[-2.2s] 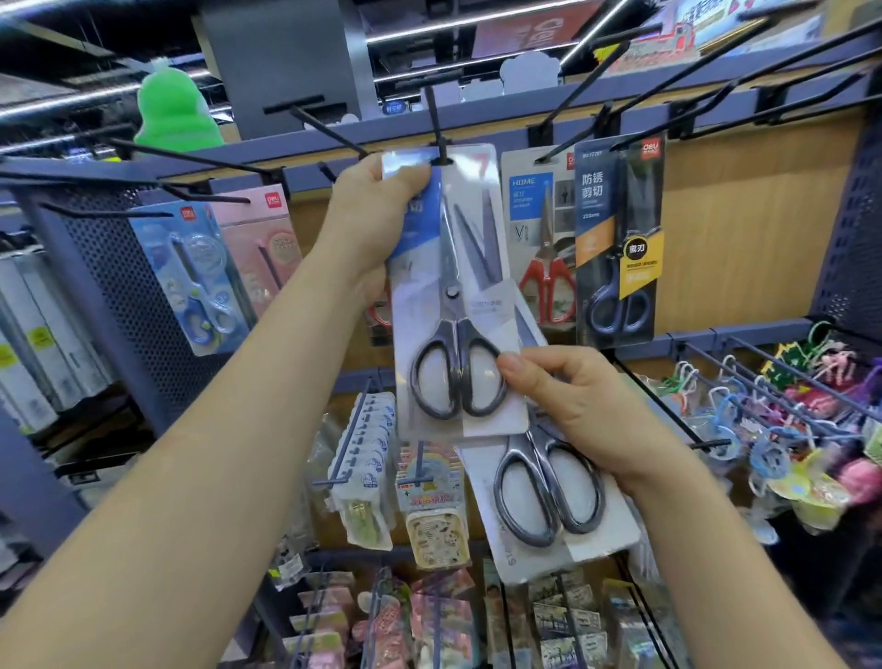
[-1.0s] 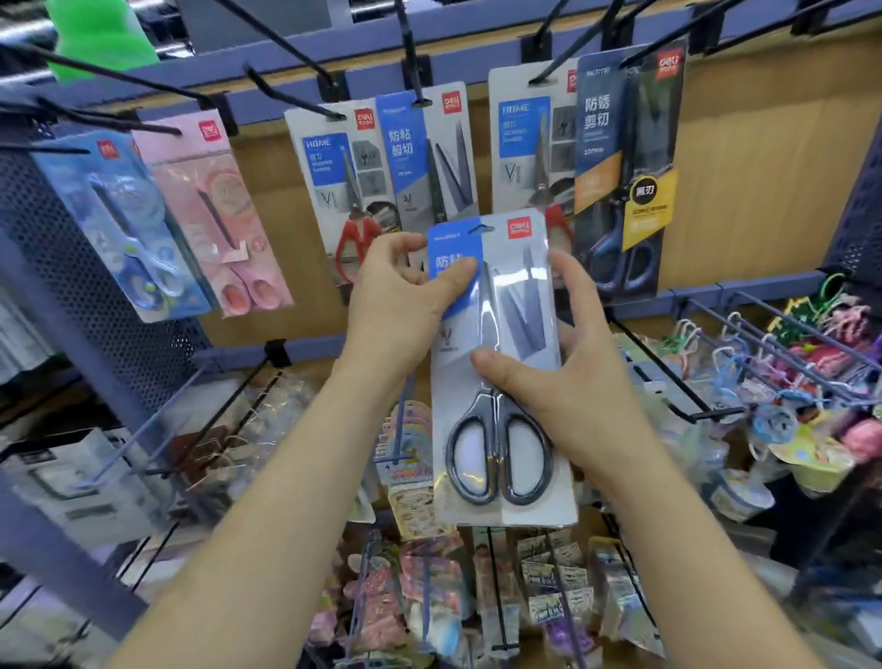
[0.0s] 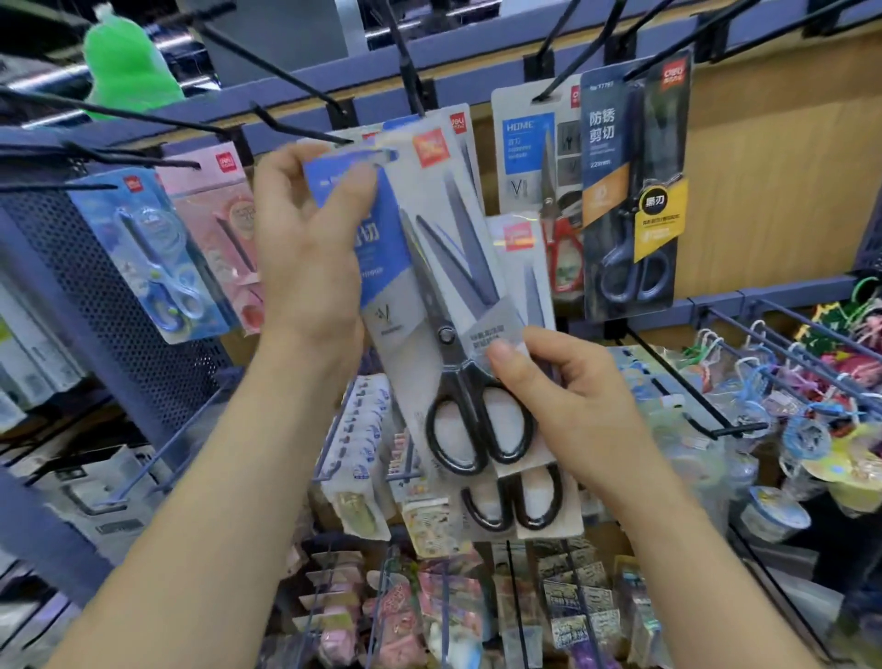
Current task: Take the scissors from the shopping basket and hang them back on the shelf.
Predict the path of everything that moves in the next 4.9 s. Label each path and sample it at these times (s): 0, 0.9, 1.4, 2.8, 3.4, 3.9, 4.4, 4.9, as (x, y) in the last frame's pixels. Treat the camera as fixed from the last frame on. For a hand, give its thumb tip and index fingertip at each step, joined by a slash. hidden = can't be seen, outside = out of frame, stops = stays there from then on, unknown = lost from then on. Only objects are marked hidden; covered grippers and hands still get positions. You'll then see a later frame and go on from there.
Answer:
black-handled scissors pack: (438, 306) (444, 239) (438, 219) hidden hidden hidden hidden hidden
black-handled scissors pack: (515, 414) (498, 367) (560, 327) (464, 259) (451, 253) (432, 237) (439, 219) (436, 206)
red-handled scissors pack: hidden hidden hidden (536, 418) (502, 421) (506, 344) (588, 326) (519, 368)
left hand: (367, 174)/(339, 161) (423, 234)/(382, 163) (425, 224)/(411, 179) (420, 59)/(415, 69) (394, 100)/(425, 72) (413, 214)/(409, 177) (424, 215)/(419, 165) (433, 226)/(478, 248)
right hand: (488, 344)/(518, 403) (495, 255)/(512, 323) (573, 297)/(600, 238) (529, 329)/(530, 304) (503, 300)/(500, 309) (526, 305)/(514, 300) (627, 318)/(625, 283) (555, 350)/(547, 336)

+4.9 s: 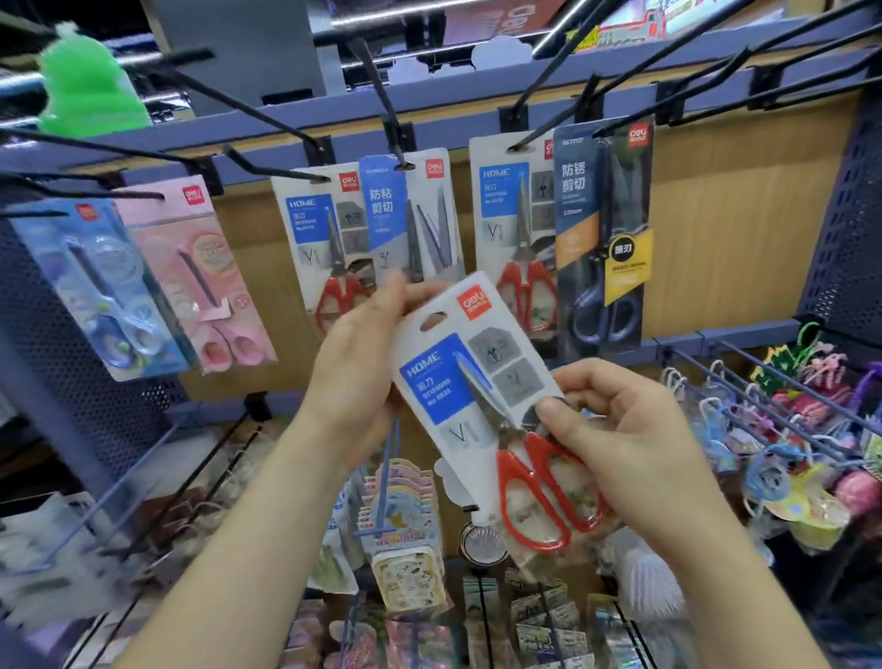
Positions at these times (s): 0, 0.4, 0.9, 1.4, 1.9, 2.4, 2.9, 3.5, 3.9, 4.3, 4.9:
red-handled scissors pack: (499, 421) (364, 409) (374, 328) (537, 271) (581, 207) (548, 241) (514, 228) (522, 233) (535, 236) (528, 238) (501, 229)
left hand: (412, 275)/(458, 297) (309, 280)/(313, 291) (347, 198)/(334, 203) (531, 150)/(543, 148) (596, 57)/(597, 60) (524, 214)/(498, 138) (487, 228)/(475, 179) (500, 226)/(480, 200) (510, 171)/(511, 139) (512, 172)/(510, 107) (507, 111)/(511, 109)
right hand: (533, 400)/(527, 389) (431, 459)/(412, 468) (448, 382)/(411, 416) (572, 299)/(516, 332) (614, 218)/(570, 272) (580, 244)/(559, 295) (575, 305)/(555, 258) (550, 284)/(551, 269) (549, 106)/(545, 84) (548, 134)/(565, 90) (549, 174)/(551, 129)

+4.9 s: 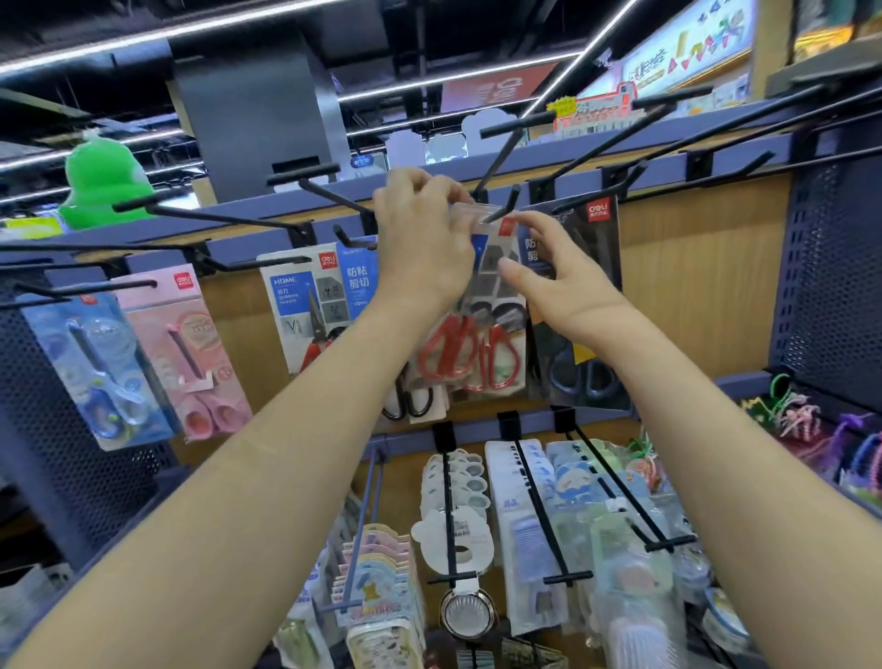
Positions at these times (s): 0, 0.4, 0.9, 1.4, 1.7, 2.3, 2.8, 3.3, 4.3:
red-handled scissors pack: (462, 303) (523, 326) (326, 384) (230, 378) (239, 380) (292, 356) (300, 338) (262, 345) hidden
left hand: (459, 204)/(463, 201) (486, 193)/(497, 191) (293, 235)/(283, 247) (202, 224)/(181, 240) (213, 228)/(219, 239) (263, 306)/(242, 262) (281, 308)/(275, 268) (229, 267)/(242, 245) outside
right hand: (499, 256)/(501, 216) (536, 220)/(522, 214) (365, 422)/(346, 406) (282, 423)/(268, 419) (284, 427)/(289, 457) (305, 381)/(325, 413) (284, 344)/(303, 283) (208, 252)/(200, 247) outside

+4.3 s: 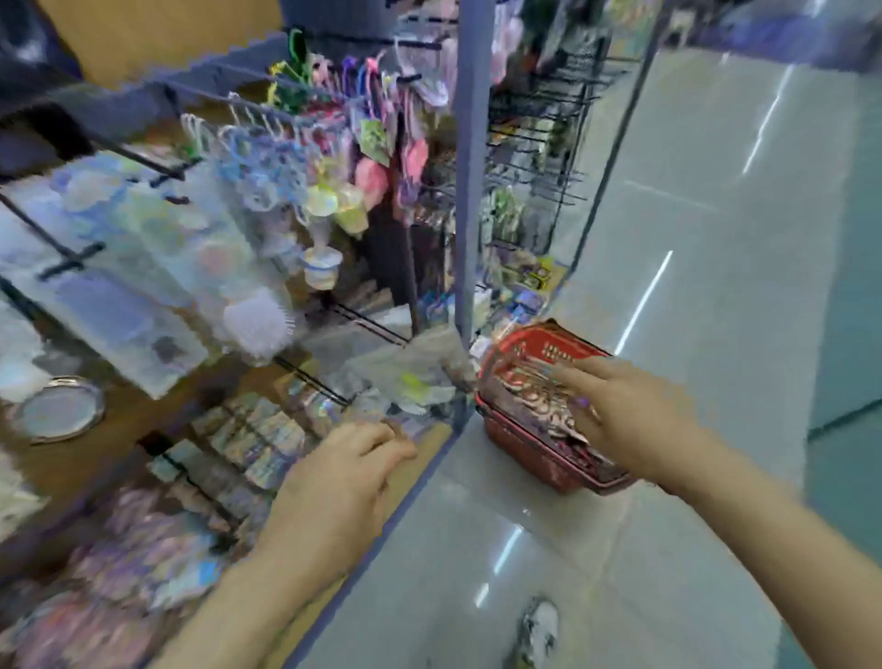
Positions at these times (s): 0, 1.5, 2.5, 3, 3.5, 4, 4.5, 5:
large red-handled scissors pack: hidden (529, 390) (543, 361) (566, 347) (478, 438) outside outside outside
red-handled scissors pack: hidden (539, 406) (564, 365) (586, 343) (503, 412) (335, 587) (109, 478) (130, 437)
black-handled scissors pack: hidden (579, 417) (599, 375) (588, 328) (492, 387) (263, 534) outside outside
left hand: (378, 482)/(409, 460) (538, 392)/(510, 382) (551, 367)/(543, 367) (555, 351)/(553, 349) (450, 442)/(449, 435) (234, 663)/(206, 652) outside outside
right hand: (571, 411)/(552, 387) (570, 417)/(597, 424) (595, 385)/(587, 372) (573, 345)/(572, 346) (489, 396)/(524, 418) (303, 608)/(298, 615) (68, 510)/(35, 524) (42, 429)/(84, 438)

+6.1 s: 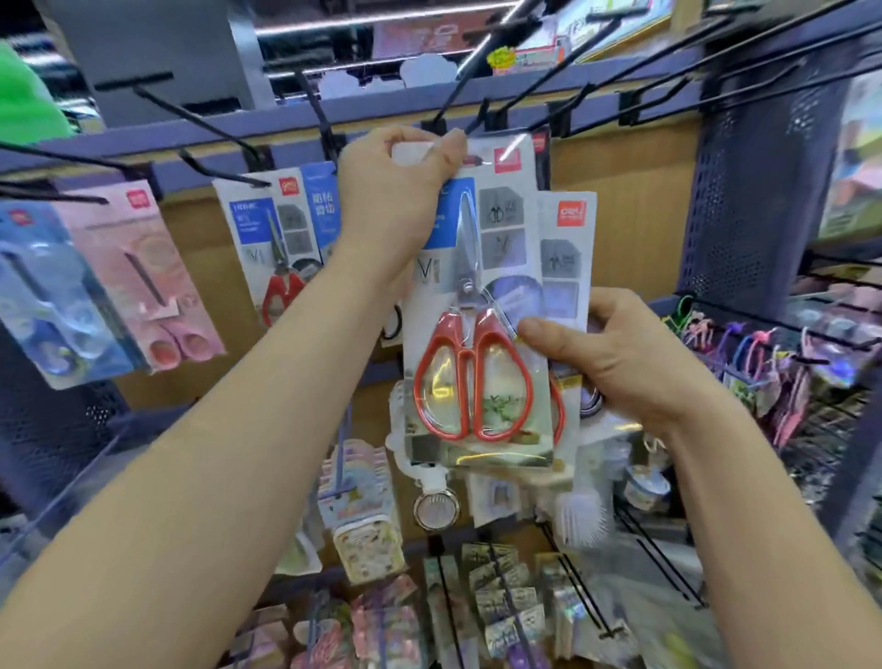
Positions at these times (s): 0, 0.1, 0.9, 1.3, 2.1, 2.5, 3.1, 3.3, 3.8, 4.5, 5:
large red-handled scissors pack: (475, 301) (485, 279) (485, 251) (440, 239) (448, 227) stops
red-handled scissors pack: (558, 331) (574, 297) (569, 234) (616, 292) (590, 305) (574, 256) (376, 294) (275, 265) (215, 265) (265, 256) (269, 222)
black-handled scissors pack: (599, 393) (607, 374) (586, 322) (608, 238) (554, 200) (583, 399) (453, 387) (393, 392) (340, 409) (443, 330) (407, 343)
red-handled scissors pack: hidden hidden hidden hidden hidden hidden hidden hidden hidden (391, 313) (339, 324)
left hand: (461, 135)/(449, 156) (468, 108)/(453, 127) (453, 249)/(464, 214) (419, 250)/(427, 223) (540, 233)/(522, 207) (480, 177)/(471, 189) (255, 220)/(267, 235) (204, 165)/(209, 184) (180, 144)/(206, 164) (275, 270)/(238, 222) (336, 251)/(312, 232)
right hand: (522, 330)/(502, 328) (540, 286)/(517, 309) (533, 229)/(517, 283) (599, 278)/(588, 315) (550, 322)/(528, 319) (547, 366)/(528, 369) (433, 370)/(417, 393) (359, 367)/(346, 381) (304, 352)/(302, 387) (422, 331)/(413, 311) (386, 368)/(423, 289)

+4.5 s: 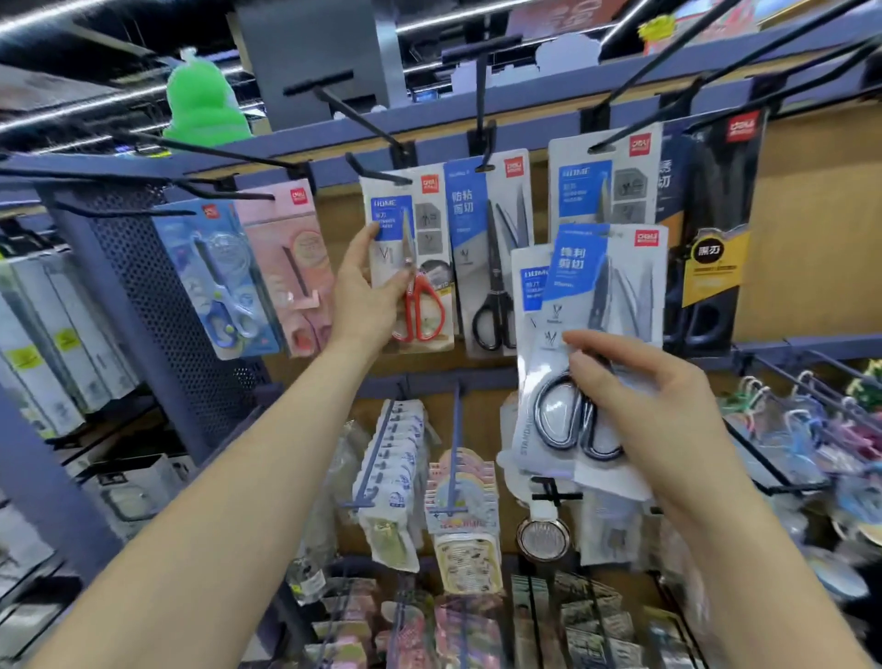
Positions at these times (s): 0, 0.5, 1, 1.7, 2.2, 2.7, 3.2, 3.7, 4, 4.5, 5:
red-handled scissors pack: (409, 259) (433, 231) (433, 231) (433, 231) (433, 231) (433, 231) (433, 231) (433, 231) (433, 231) (433, 231) hidden
black-handled scissors pack: (598, 359) (548, 365) (516, 403) (469, 363) (501, 318) (507, 305) (495, 277) (490, 263) (499, 226) stops
red-handled scissors pack: (535, 331) (477, 337) (515, 373) (572, 425) (619, 360) (625, 344) (616, 320) (631, 361) (588, 369) (453, 345) (394, 304)
red-handled scissors pack: hidden hidden hidden (622, 411) (659, 337) (657, 329) (677, 305) (700, 332) (660, 339) (543, 402) (472, 389)
left hand: (409, 268)/(380, 219) (480, 256)/(454, 232) (455, 285)/(458, 270) (392, 251)/(396, 243) (474, 154)/(475, 123) (468, 167)/(475, 166) (467, 293)/(458, 238) (458, 297)/(477, 255) (516, 233)/(523, 234) (384, 218)/(379, 219) (367, 140)/(369, 153)
right hand: (569, 355)/(562, 331) (526, 394)/(574, 306) (570, 369)/(537, 344) (582, 394)/(574, 385) (615, 335)/(595, 344) (565, 311)/(568, 326) (610, 295)/(609, 299) (651, 333)/(706, 260) (607, 359)/(653, 266) (514, 393)/(502, 362) (428, 319)/(432, 320)

